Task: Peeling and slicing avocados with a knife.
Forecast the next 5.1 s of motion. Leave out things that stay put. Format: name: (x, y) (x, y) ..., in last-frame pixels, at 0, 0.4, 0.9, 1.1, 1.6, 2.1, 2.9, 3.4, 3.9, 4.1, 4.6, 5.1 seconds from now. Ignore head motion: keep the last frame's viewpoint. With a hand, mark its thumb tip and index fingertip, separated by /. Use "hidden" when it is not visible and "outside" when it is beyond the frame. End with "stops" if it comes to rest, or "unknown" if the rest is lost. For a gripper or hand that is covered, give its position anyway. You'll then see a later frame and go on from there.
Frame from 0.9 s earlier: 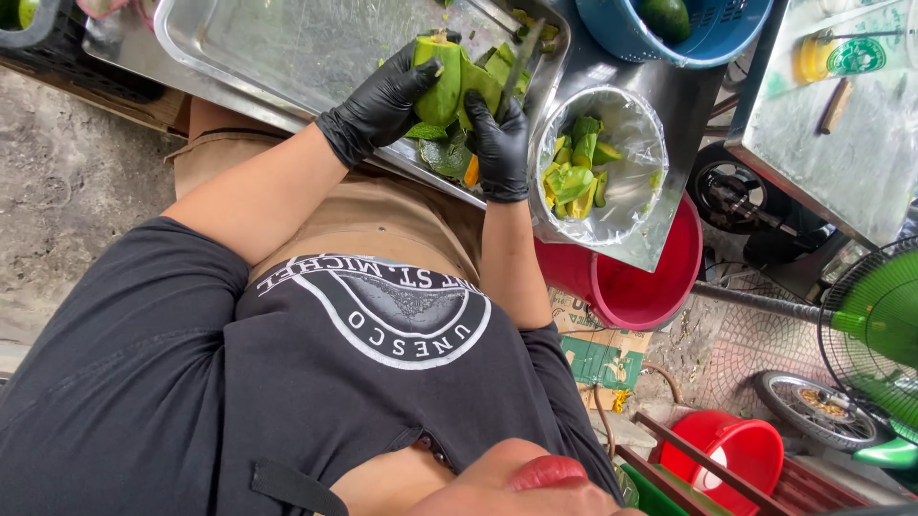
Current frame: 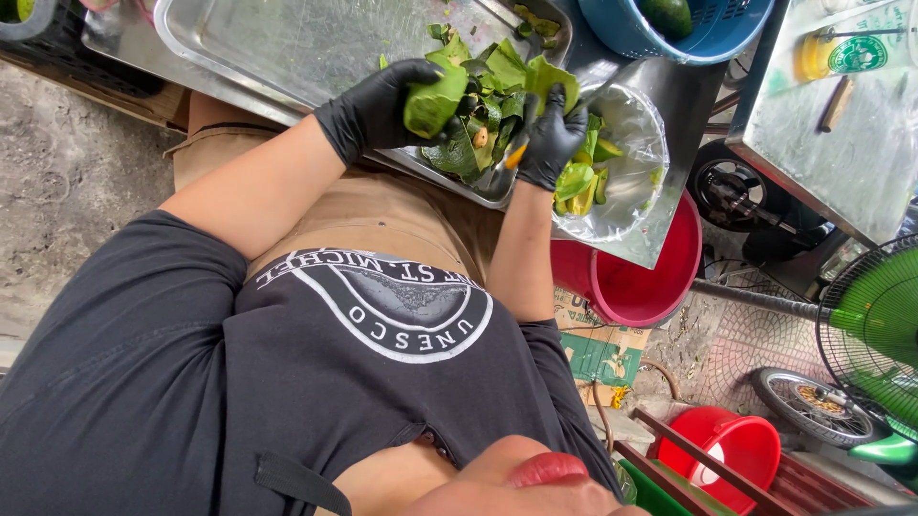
green avocado: (435, 97) (439, 58) (440, 54) (439, 55) (442, 58) (444, 61) (423, 41) (368, 29) (367, 21) (359, 25) (402, 12) (455, 38)
knife with orange handle: (516, 152) (468, 103) (471, 94) (488, 85) (496, 100) (535, 95) (453, 76) (479, 69) (418, 52) (408, 56) (420, 81) (463, 79)
left hand: (438, 69)/(466, 86) (422, 33)/(446, 31) (427, 38)/(431, 19) (418, 28)/(442, 17) (442, 52)/(442, 24) (432, 37)/(461, 41) (413, 29)/(418, 8) (342, 3)/outside outside outside outside outside/(480, 15)
right hand: (558, 91)/(561, 86) (484, 104)/(504, 65) (467, 110)/(475, 72) (485, 105)/(494, 74) (489, 104)/(503, 69) (521, 97)/(534, 74) (453, 108)/(459, 70) (470, 72)/(481, 39) (399, 58)/(404, 25) (392, 61)/(393, 33) (433, 93)/(441, 44) (478, 105)/(477, 63)

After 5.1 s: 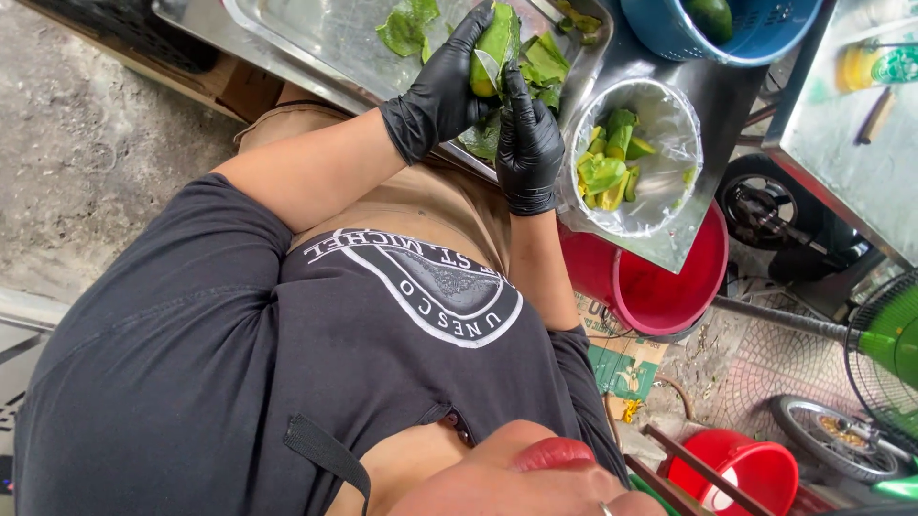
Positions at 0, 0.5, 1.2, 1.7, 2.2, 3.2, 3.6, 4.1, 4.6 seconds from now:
green avocado: (493, 49) (481, 75) (487, 75) (474, 66) (490, 60) (525, 80) (561, 95) (633, 133) (628, 135)
knife with orange handle: (499, 86) (597, 87) (502, 103) (553, 100) (530, 111) (539, 109) (584, 127) (648, 157) (624, 176)
left hand: (485, 13)/(518, 28) (483, 28)/(520, 65) (492, 37)/(526, 59) (479, 22)/(514, 59) (465, 15)/(505, 44) (521, 48)/(540, 50) (557, 60)/(569, 77) (632, 103)/(651, 113) (644, 142)/(646, 119)
right hand: (512, 112)/(514, 72) (584, 104)/(600, 72) (509, 122)/(522, 85) (541, 106)/(564, 70) (523, 125)/(541, 90) (528, 151)/(550, 108) (566, 166)/(595, 123) (626, 198)/(659, 162) (610, 208)/(640, 170)

